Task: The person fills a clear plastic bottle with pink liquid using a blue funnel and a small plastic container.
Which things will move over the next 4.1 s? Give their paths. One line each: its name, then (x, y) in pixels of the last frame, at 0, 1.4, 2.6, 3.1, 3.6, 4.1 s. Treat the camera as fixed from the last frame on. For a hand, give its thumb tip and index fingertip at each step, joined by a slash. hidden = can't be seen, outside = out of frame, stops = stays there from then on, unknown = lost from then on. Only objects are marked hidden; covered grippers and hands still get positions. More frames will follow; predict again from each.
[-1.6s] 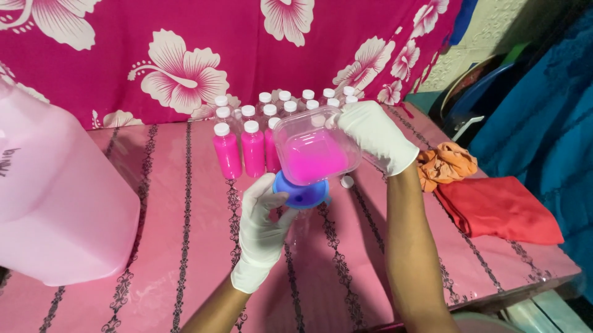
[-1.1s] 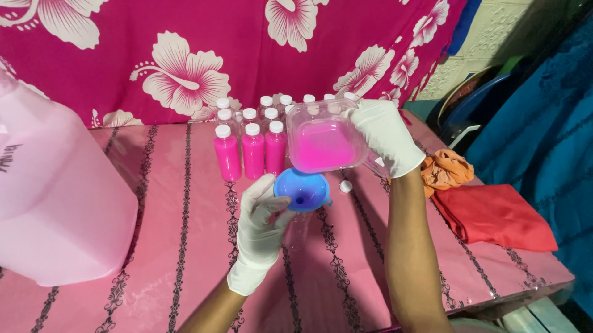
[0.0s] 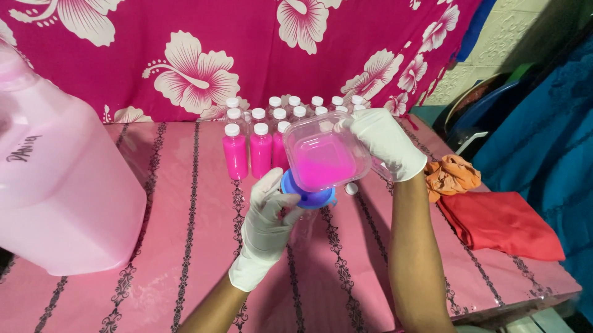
clear square plastic container: (327, 152) (330, 138) (330, 142) (329, 148) (354, 146) (338, 146)
right hand: (349, 125)/(353, 135) (358, 121)/(359, 122) (345, 125)/(342, 118) (350, 137)/(343, 124) (376, 132)/(367, 120) (360, 113)/(364, 120)

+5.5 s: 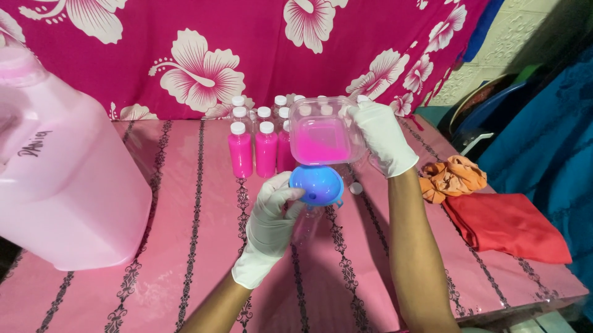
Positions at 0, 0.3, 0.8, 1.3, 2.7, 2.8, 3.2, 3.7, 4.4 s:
clear square plastic container: (326, 131) (329, 132) (337, 130) (346, 125) (352, 119) (351, 119) (339, 135) (338, 139) (347, 131)
left hand: (310, 198)/(305, 191) (310, 198)/(305, 191) (309, 198)/(306, 191) (307, 196)/(304, 189) (305, 194)/(302, 187) (304, 193)/(302, 187) (304, 194)/(304, 196) (303, 194)/(296, 209) (301, 195)/(298, 194)
right hand: (350, 118)/(350, 120) (349, 119)/(350, 122) (362, 114)/(364, 121) (367, 101)/(377, 113) (377, 94)/(389, 110) (376, 94)/(389, 110) (360, 107)/(368, 120) (358, 113)/(361, 121) (363, 109)/(367, 117)

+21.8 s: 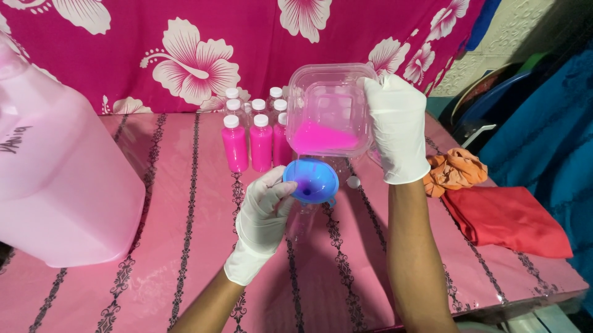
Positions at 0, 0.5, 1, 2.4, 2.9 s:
clear square plastic container: hidden hidden (334, 112) (358, 112) (373, 109)

